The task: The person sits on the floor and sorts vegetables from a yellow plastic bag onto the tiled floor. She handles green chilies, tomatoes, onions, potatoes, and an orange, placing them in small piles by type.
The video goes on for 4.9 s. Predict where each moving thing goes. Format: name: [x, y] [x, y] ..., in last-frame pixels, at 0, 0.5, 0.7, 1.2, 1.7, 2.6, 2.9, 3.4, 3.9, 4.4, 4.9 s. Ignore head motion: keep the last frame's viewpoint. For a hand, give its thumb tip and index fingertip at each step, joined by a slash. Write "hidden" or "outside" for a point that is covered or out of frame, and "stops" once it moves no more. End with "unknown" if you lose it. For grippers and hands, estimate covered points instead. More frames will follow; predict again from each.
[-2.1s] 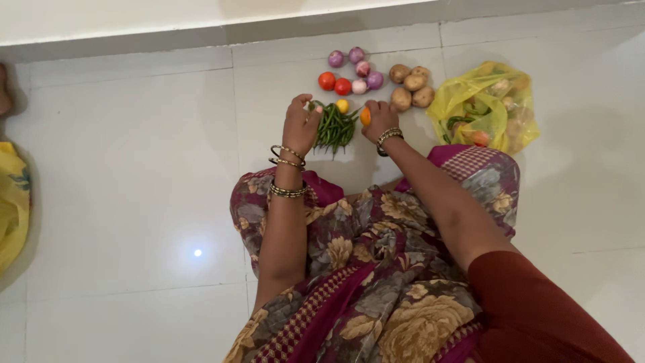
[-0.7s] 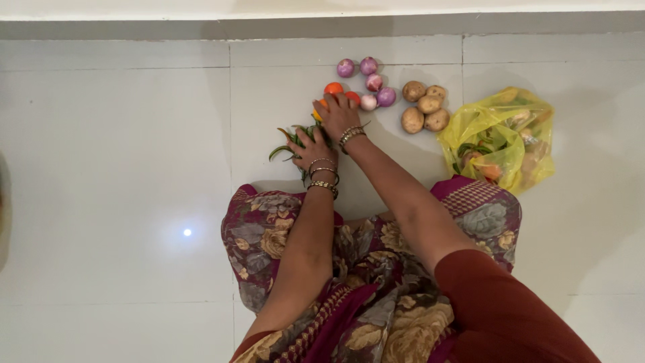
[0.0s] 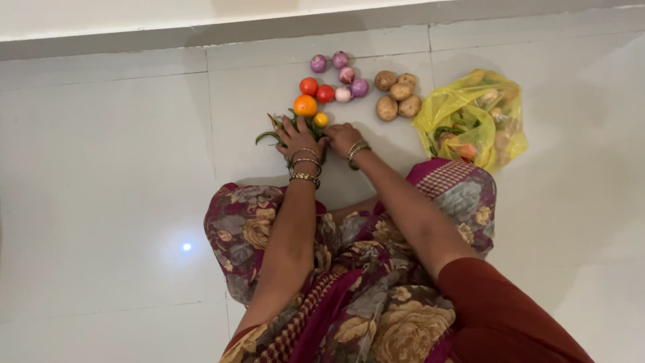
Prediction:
pale pinkish-brown onion: hidden [435, 136] [435, 136] [424, 127] [411, 116] [351, 124] [355, 126] [359, 130] [329, 115] [368, 136] [333, 115]
left hand: [325, 141]/[298, 115] [329, 139]/[308, 110] [328, 142]/[307, 115] [330, 142]/[309, 115] [346, 137]/[332, 119] [351, 127]/[355, 117] [355, 130]/[355, 115] [361, 129]/[362, 122] [327, 113]/[331, 109] [372, 144]/[370, 125] [334, 112]/[335, 106]
right hand: [332, 141]/[326, 132] [446, 126]/[456, 118] [447, 127]/[455, 119] [430, 128]/[436, 121] [406, 126]/[410, 110] [355, 119]/[366, 92] [358, 113]/[371, 87] [368, 112]/[370, 89] [334, 143]/[339, 110] [390, 99]/[381, 86] [338, 136]/[344, 104]

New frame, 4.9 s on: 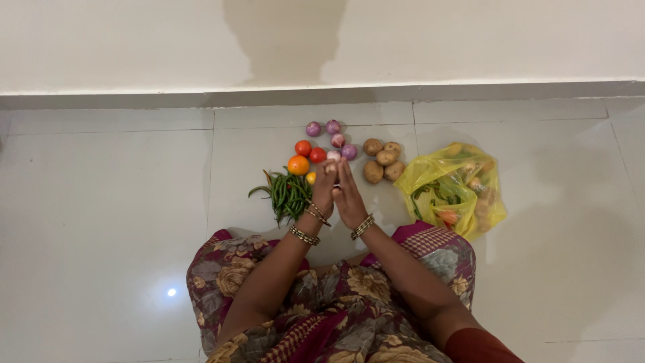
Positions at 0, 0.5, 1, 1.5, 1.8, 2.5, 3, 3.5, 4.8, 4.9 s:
pale pinkish-brown onion: [332, 169] [349, 182] [353, 182] [333, 170] [348, 176] [334, 169] [357, 185] [350, 177] [350, 178] [338, 171]
left hand: [333, 166]/[335, 161] [354, 184]/[350, 173] [352, 179]/[359, 177] [333, 168]/[337, 165] [351, 179]/[352, 170] [334, 168]/[337, 163] [362, 186]/[355, 176] [349, 176]/[353, 172] [350, 177]/[350, 172] [338, 168]/[341, 165]
right hand: [335, 189]/[342, 161] [359, 168]/[362, 150] [362, 169]/[364, 151] [334, 191]/[343, 164] [351, 173]/[359, 152] [336, 191]/[345, 163] [372, 166]/[374, 146] [349, 175]/[359, 152] [354, 174]/[358, 152] [340, 186]/[349, 160]

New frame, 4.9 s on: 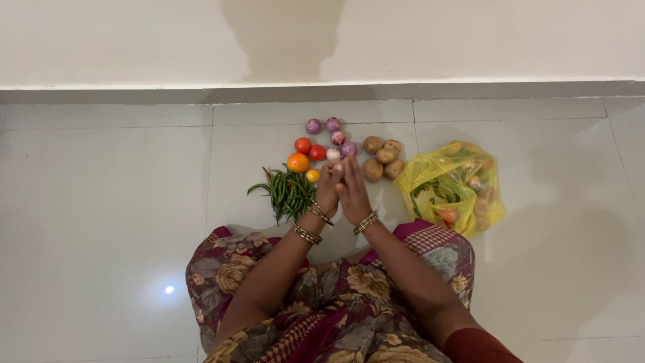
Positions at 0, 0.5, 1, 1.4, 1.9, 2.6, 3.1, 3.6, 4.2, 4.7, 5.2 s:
pale pinkish-brown onion: [338, 168] [366, 190] [332, 166] [366, 189] [331, 166] [335, 168] [362, 186] [334, 167] [357, 183] [347, 174] [343, 172]
left hand: [338, 165]/[340, 162] [366, 195]/[371, 183] [330, 165]/[335, 162] [367, 192]/[370, 181] [329, 163]/[336, 162] [334, 166]/[339, 163] [364, 190]/[367, 180] [331, 166]/[338, 165] [361, 182]/[354, 173] [349, 173]/[351, 168] [345, 169]/[346, 167]
right hand: [340, 183]/[348, 157] [383, 160]/[385, 144] [331, 194]/[340, 165] [386, 159]/[382, 145] [331, 194]/[338, 165] [338, 187]/[344, 159] [376, 160]/[370, 148] [335, 191]/[343, 164] [366, 165]/[369, 146] [350, 178]/[356, 153] [348, 178]/[353, 154]

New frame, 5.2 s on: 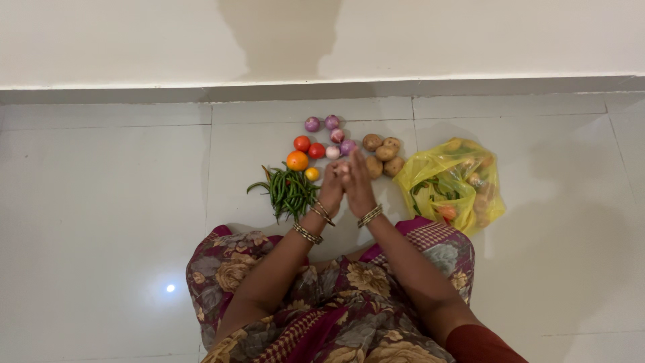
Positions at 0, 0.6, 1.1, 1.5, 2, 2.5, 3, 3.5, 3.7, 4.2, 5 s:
pale pinkish-brown onion: [342, 169] [362, 183] [333, 164] [365, 187] [336, 166] [353, 178] [349, 176] [345, 170] [331, 165] [360, 182] [364, 187]
left hand: [344, 166]/[344, 164] [366, 188]/[367, 175] [332, 161]/[338, 158] [366, 190]/[366, 178] [334, 163]/[339, 158] [357, 178]/[354, 173] [350, 175]/[355, 168] [343, 167]/[348, 166] [329, 162]/[334, 159] [364, 186]/[364, 175] [365, 192]/[368, 178]
right hand: [346, 175]/[351, 150] [378, 156]/[367, 151] [334, 189]/[343, 159] [382, 155]/[378, 144] [337, 185]/[347, 155] [364, 163]/[364, 143] [351, 170]/[357, 150] [348, 175]/[352, 151] [331, 192]/[340, 162] [376, 157]/[369, 145] [381, 155]/[364, 151]

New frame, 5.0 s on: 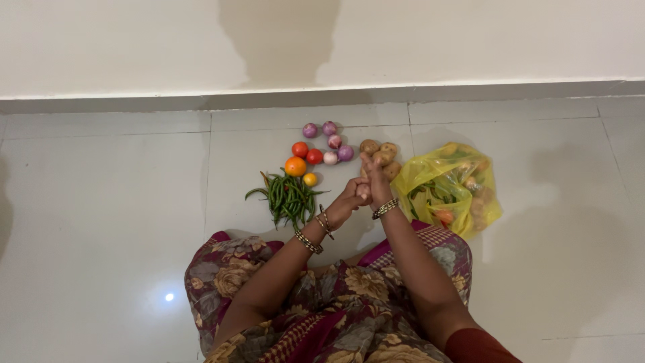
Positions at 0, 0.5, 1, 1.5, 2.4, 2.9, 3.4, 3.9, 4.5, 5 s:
pale pinkish-brown onion: [363, 191] [329, 170] [359, 185] [334, 170] [332, 168] [352, 184] [342, 176] [347, 179] [359, 187] [340, 171]
left hand: [364, 196]/[367, 182] [327, 168]/[337, 168] [360, 192]/[360, 179] [332, 167]/[338, 164] [331, 166]/[336, 165] [355, 188]/[353, 177] [343, 174]/[347, 170] [350, 180]/[349, 172] [362, 186]/[366, 182] [339, 169]/[345, 169]
right hand: [379, 159]/[363, 155] [330, 195]/[338, 167] [376, 160]/[364, 151] [335, 191]/[343, 162] [337, 189]/[342, 164] [360, 171]/[358, 155] [344, 185]/[349, 158] [351, 176]/[353, 155] [368, 167]/[360, 156] [343, 185]/[348, 166]

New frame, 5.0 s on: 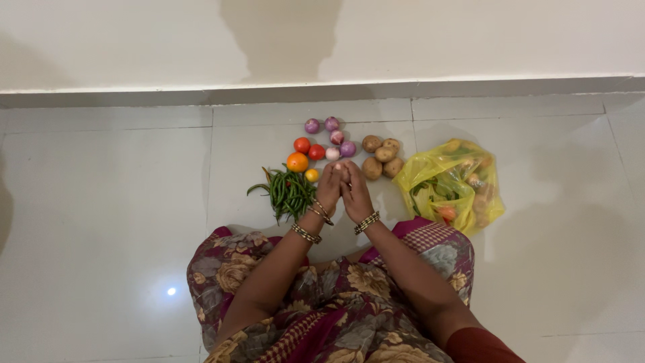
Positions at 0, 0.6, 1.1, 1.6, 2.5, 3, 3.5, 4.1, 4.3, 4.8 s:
pale pinkish-brown onion: [339, 167] [359, 184] [335, 168] [348, 175] [352, 177] [349, 176] [344, 173] [359, 184] [350, 178] [342, 174]
left hand: [337, 165]/[344, 165] [363, 188]/[360, 177] [333, 166]/[338, 162] [348, 174]/[351, 170] [351, 178]/[353, 172] [350, 176]/[354, 171] [345, 172]/[347, 170] [360, 189]/[364, 177] [352, 177]/[349, 171] [343, 172]/[347, 168]
right hand: [342, 182]/[347, 162] [373, 159]/[357, 157] [339, 185]/[347, 158] [350, 173]/[356, 150] [358, 169]/[362, 149] [351, 177]/[357, 154] [346, 178]/[349, 158] [369, 163]/[363, 154] [357, 169]/[360, 152] [343, 180]/[349, 157]

